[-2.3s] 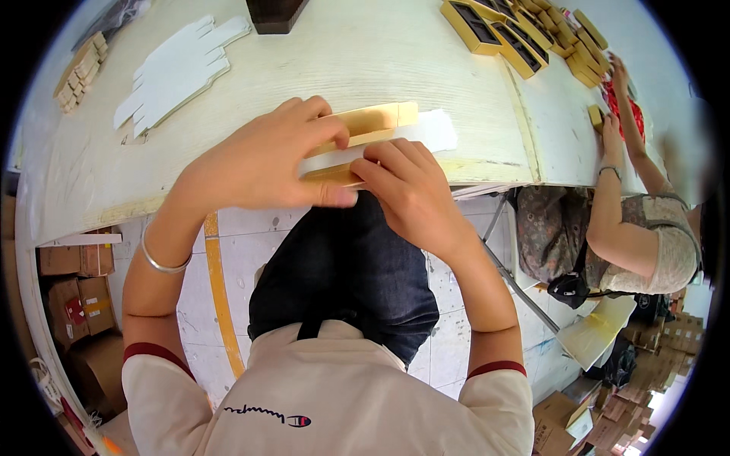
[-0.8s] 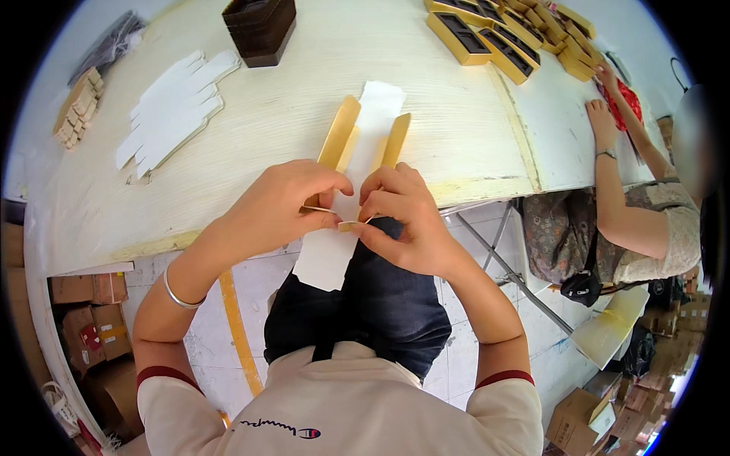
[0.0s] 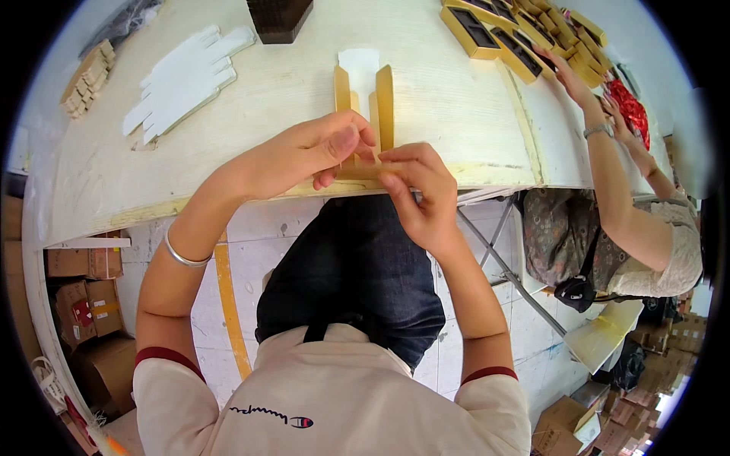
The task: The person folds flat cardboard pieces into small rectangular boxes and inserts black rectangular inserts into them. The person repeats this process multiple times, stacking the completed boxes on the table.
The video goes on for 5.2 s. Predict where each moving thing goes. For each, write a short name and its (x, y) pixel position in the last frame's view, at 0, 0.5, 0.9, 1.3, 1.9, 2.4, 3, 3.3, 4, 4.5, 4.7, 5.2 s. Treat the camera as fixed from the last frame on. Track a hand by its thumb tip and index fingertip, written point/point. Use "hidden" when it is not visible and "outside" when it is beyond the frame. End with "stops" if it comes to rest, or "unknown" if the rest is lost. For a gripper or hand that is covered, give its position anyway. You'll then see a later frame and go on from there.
gold cardboard box: (363, 120) (363, 121) (367, 134) (346, 149) (344, 133) (348, 131) (350, 117) (352, 119) (322, 137) (322, 153) (322, 153) (322, 114)
left hand: (364, 159)/(363, 150) (364, 163)/(357, 158) (314, 174)/(322, 164) (323, 202)/(325, 174) (346, 172)/(338, 166) (348, 175)/(345, 169) (349, 148)/(361, 109) (352, 163)/(351, 152) (306, 176)/(308, 123) (303, 182)/(297, 104) (304, 181)/(293, 105) (302, 149)/(284, 98)
right hand: (378, 181)/(377, 164) (372, 174)/(372, 160) (405, 153)/(404, 136) (391, 173)/(380, 139) (361, 164)/(371, 153) (379, 197)/(368, 174) (363, 159)/(365, 137) (366, 164)/(363, 153) (359, 165)/(360, 147) (288, 134)/(281, 111) (288, 128)/(284, 122) (349, 92)/(350, 87)

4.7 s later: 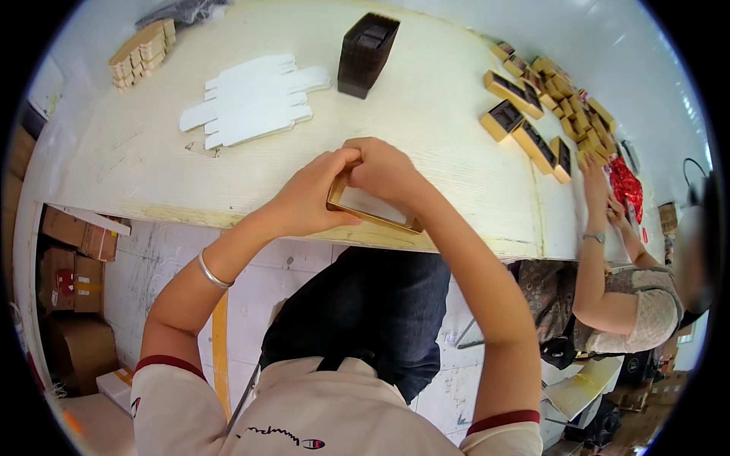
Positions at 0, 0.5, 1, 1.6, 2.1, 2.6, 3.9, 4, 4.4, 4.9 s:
gold cardboard box: (373, 203) (382, 173) (361, 163) (394, 179) (390, 164) (387, 162) (423, 216) (423, 214) (422, 204) (416, 194)
black plastic insert: (373, 32) (373, 32) (373, 32) (373, 32) (371, 36) (368, 14) (419, 189) (416, 189) (418, 182) (418, 177)
left hand: (356, 224)/(358, 155) (358, 195)/(352, 146) (335, 184)/(336, 139) (364, 209)/(363, 154) (374, 214)/(370, 160) (373, 214)/(368, 159) (401, 215)/(406, 154) (402, 216)/(404, 160) (388, 222)/(410, 173) (368, 203)/(389, 146)
right hand: (347, 173)/(342, 166) (400, 153)/(399, 148) (390, 152)/(388, 151) (382, 74)/(395, 51) (375, 63)/(378, 63) (370, 37)/(382, 35) (433, 221)/(425, 193) (430, 216)/(422, 185) (418, 227)/(415, 196) (423, 232)/(424, 198)

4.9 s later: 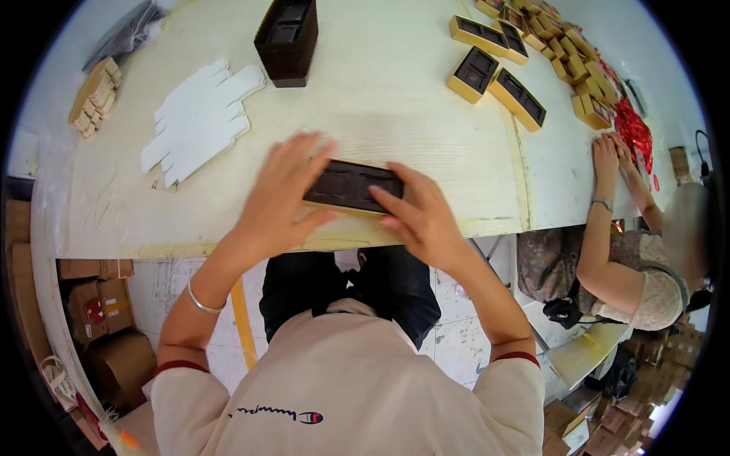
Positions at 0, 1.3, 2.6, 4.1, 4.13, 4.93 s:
gold cardboard box: (351, 207) (463, 87) (463, 87) (463, 87) (463, 87) hidden
black plastic insert: (354, 186) (470, 79) (470, 79) (470, 79) (470, 79) hidden
gold cardboard box: (201, 120) (287, 207) (327, 198) (370, 185) stops
left hand: (321, 206)/(328, 146) (262, 258)/(262, 250) (308, 211)/(294, 166) (348, 229)/(335, 215) (354, 228)/(340, 214) (364, 234)/(363, 214)
right hand: (385, 224)/(380, 190) (377, 258)/(373, 247) (335, 250)/(319, 229) (388, 224)/(382, 202) (372, 237)/(362, 215) (381, 237)/(374, 214)

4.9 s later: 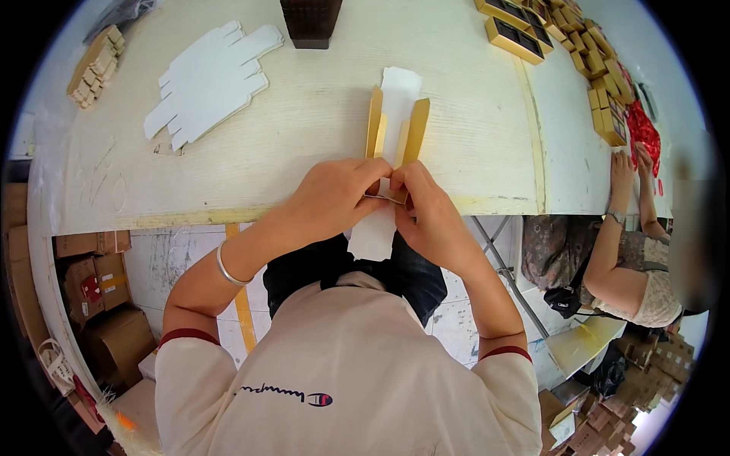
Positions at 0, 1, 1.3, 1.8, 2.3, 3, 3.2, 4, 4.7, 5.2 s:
gold cardboard box: (388, 154) (386, 144) (388, 153) (369, 170) (366, 156) (367, 145) (368, 143) (379, 144) (344, 138) (347, 142)
black plastic insert: outside outside outside outside outside outside outside outside outside (420, 66)
left hand: (382, 204)/(383, 183) (377, 200)/(376, 191) (340, 193)/(341, 186) (338, 211)/(345, 190) (368, 204)/(364, 194) (363, 185)/(367, 157) (361, 191)/(362, 183) (363, 199)/(362, 195) (321, 178)/(308, 122) (317, 176)/(307, 115)
right hand: (399, 209)/(395, 184) (397, 208)/(389, 191) (420, 183)/(416, 160) (430, 197)/(404, 174) (378, 208)/(377, 192) (378, 193)/(377, 172) (386, 199)/(378, 181) (384, 113)/(385, 107) (323, 7)/(330, 3) (484, 27)/(476, 45)

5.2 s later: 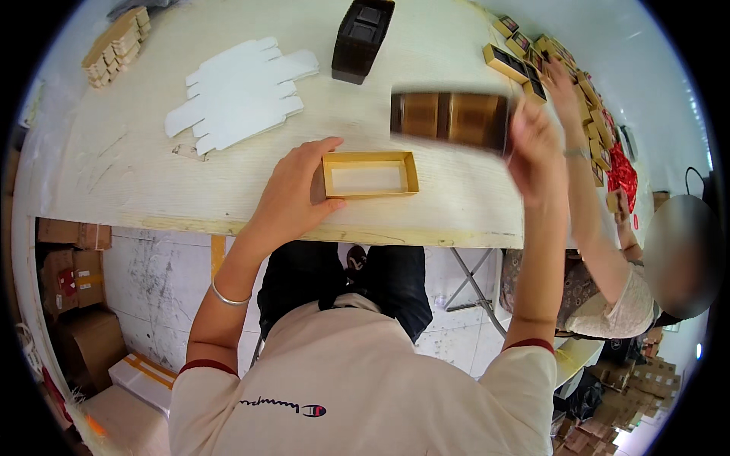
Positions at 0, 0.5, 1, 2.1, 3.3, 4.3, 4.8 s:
gold cardboard box: (370, 174) (376, 213) (377, 221) (518, 118) (518, 118) hidden hidden
black plastic insert: (452, 120) (385, 192) (377, 189) (526, 114) (526, 114) hidden hidden
gold cardboard box: (241, 92) (241, 92) (241, 92) (237, 72) (363, 173) (373, 210) (380, 214)
left hand: (338, 202)/(339, 144) (364, 215)/(371, 154) (375, 223)/(390, 160) (210, 115)/(211, 106) (351, 199)/(350, 184) (365, 182)/(377, 182) (365, 253)/(358, 232)
right hand: (510, 99)/(500, 110) (417, 204)/(420, 183) (412, 220)/(397, 194) (478, 169)/(491, 145) (378, 214)/(374, 201) (381, 244)/(382, 226) (377, 248)/(374, 238)

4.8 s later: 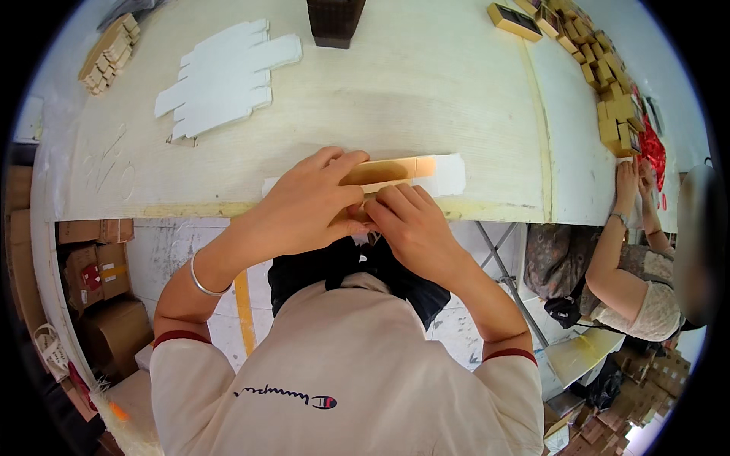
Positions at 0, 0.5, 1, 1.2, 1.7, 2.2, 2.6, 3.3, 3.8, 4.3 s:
gold cardboard box: (374, 186) (369, 182) (401, 177) (406, 179) (406, 159) (408, 148) (403, 134) (409, 136) (383, 178) (382, 162)
left hand: (360, 229)/(351, 206) (350, 198)/(336, 190) (357, 230)/(369, 206) (374, 223)/(377, 202) (400, 208)/(398, 195) (401, 210)/(412, 193) (403, 184)/(407, 164) (383, 165)/(388, 149) (355, 216)/(368, 189) (386, 203)/(382, 196)
right hand: (374, 223)/(370, 212) (440, 189)/(434, 172) (413, 233)/(412, 200) (403, 237)/(406, 217) (412, 213)/(409, 196) (418, 208)/(418, 182) (418, 198)/(419, 180) (433, 178)/(438, 172) (417, 215)/(403, 196) (395, 206)/(397, 187)

